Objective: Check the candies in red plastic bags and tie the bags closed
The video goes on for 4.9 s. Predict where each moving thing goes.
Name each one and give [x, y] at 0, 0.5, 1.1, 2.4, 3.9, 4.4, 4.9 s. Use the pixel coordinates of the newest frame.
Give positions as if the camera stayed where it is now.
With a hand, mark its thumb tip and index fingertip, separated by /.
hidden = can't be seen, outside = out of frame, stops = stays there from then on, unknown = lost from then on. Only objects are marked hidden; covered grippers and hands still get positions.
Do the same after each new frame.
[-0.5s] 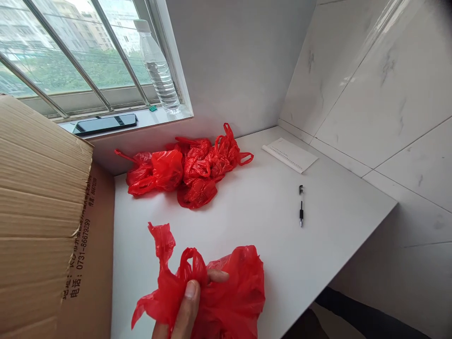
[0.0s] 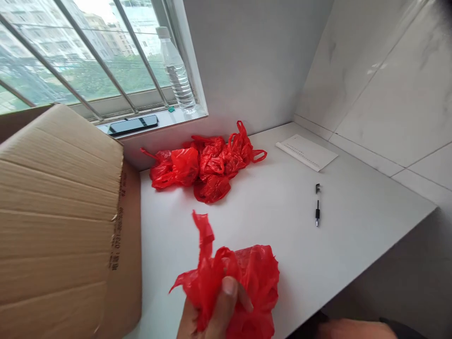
red plastic candy bag with torn handle: hidden [244, 312] [250, 315] [265, 289] outside outside hidden

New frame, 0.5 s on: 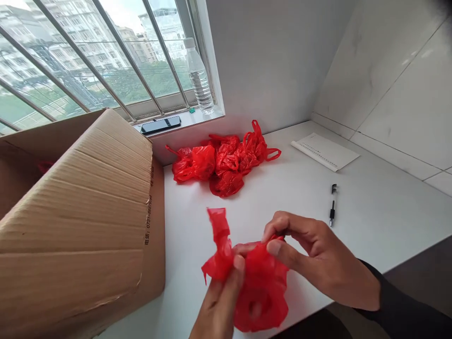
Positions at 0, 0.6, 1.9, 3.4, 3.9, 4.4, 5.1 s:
red plastic candy bag with torn handle: [254, 282] [259, 287] [274, 275] outside outside hidden hidden
red plastic candy bag with loop handles: [227, 183] [227, 183] [227, 183] [227, 183] [227, 183] [227, 183] [253, 226]
left hand: [238, 259]/[249, 252] [266, 281]/[262, 267] [264, 285]/[258, 263] [17, 212]/[18, 208] unknown
right hand: [265, 247]/[264, 254] [255, 267]/[244, 249] [280, 232]/[280, 233] unknown

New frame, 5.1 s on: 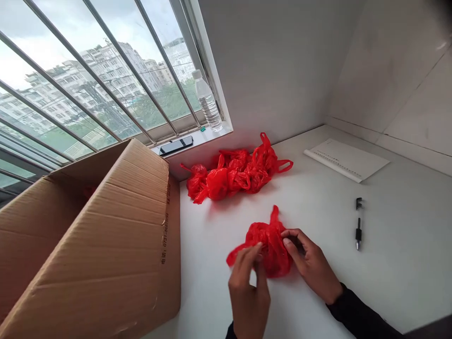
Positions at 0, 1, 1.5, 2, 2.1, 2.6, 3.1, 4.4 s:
red plastic candy bag with loop handles: [267, 247] [266, 266] [270, 259] [263, 261] [259, 263] [265, 271] [269, 270] [270, 262]
left hand: [258, 261]/[264, 244] [249, 269]/[249, 268] [250, 264]/[231, 241] [224, 275]/[223, 271] [225, 279]/[224, 272] [250, 289]/[228, 277] [238, 304]/[234, 300] [249, 272]/[239, 270]
right hand: [285, 240]/[281, 238] [275, 253]/[265, 243] [292, 239]/[290, 234] [292, 274]/[281, 263] [275, 266]/[262, 262] [274, 273]/[285, 290] unknown

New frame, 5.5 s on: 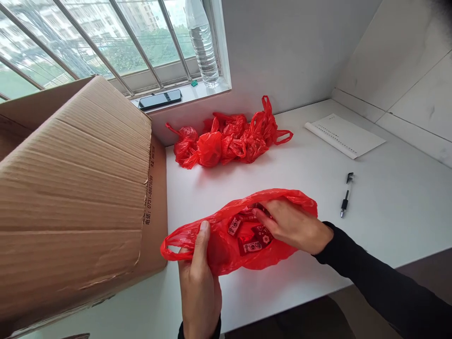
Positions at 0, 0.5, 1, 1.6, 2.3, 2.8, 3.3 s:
right hand: [256, 211]/[253, 217] [258, 223]/[249, 222] [253, 226]/[252, 229] [244, 224]/[239, 219] [254, 223]/[242, 219] [264, 220]/[251, 222] [248, 213]/[246, 215]

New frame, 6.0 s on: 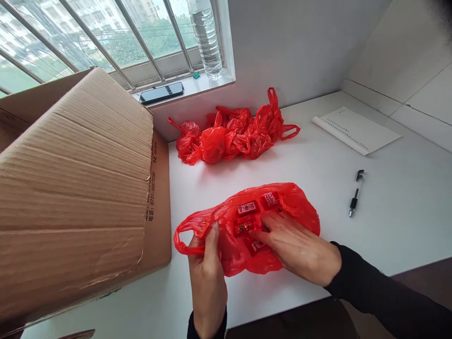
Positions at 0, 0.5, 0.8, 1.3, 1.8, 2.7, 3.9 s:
red plastic candy bag with loop handles: [249, 231] [253, 230] [254, 227] [256, 224] [255, 227] [257, 229] [259, 232]
left hand: [214, 220]/[217, 213] [215, 223]/[218, 215] [220, 221]/[222, 208] [222, 221]/[221, 206] [221, 221]/[221, 207] [222, 222]/[222, 206] [226, 223]/[230, 208]
right hand: [279, 243]/[262, 245] [295, 232]/[278, 227] [287, 213]/[280, 213] [267, 203]/[269, 209] [267, 208]/[268, 214] [272, 210]/[272, 213] [293, 226]/[292, 228]

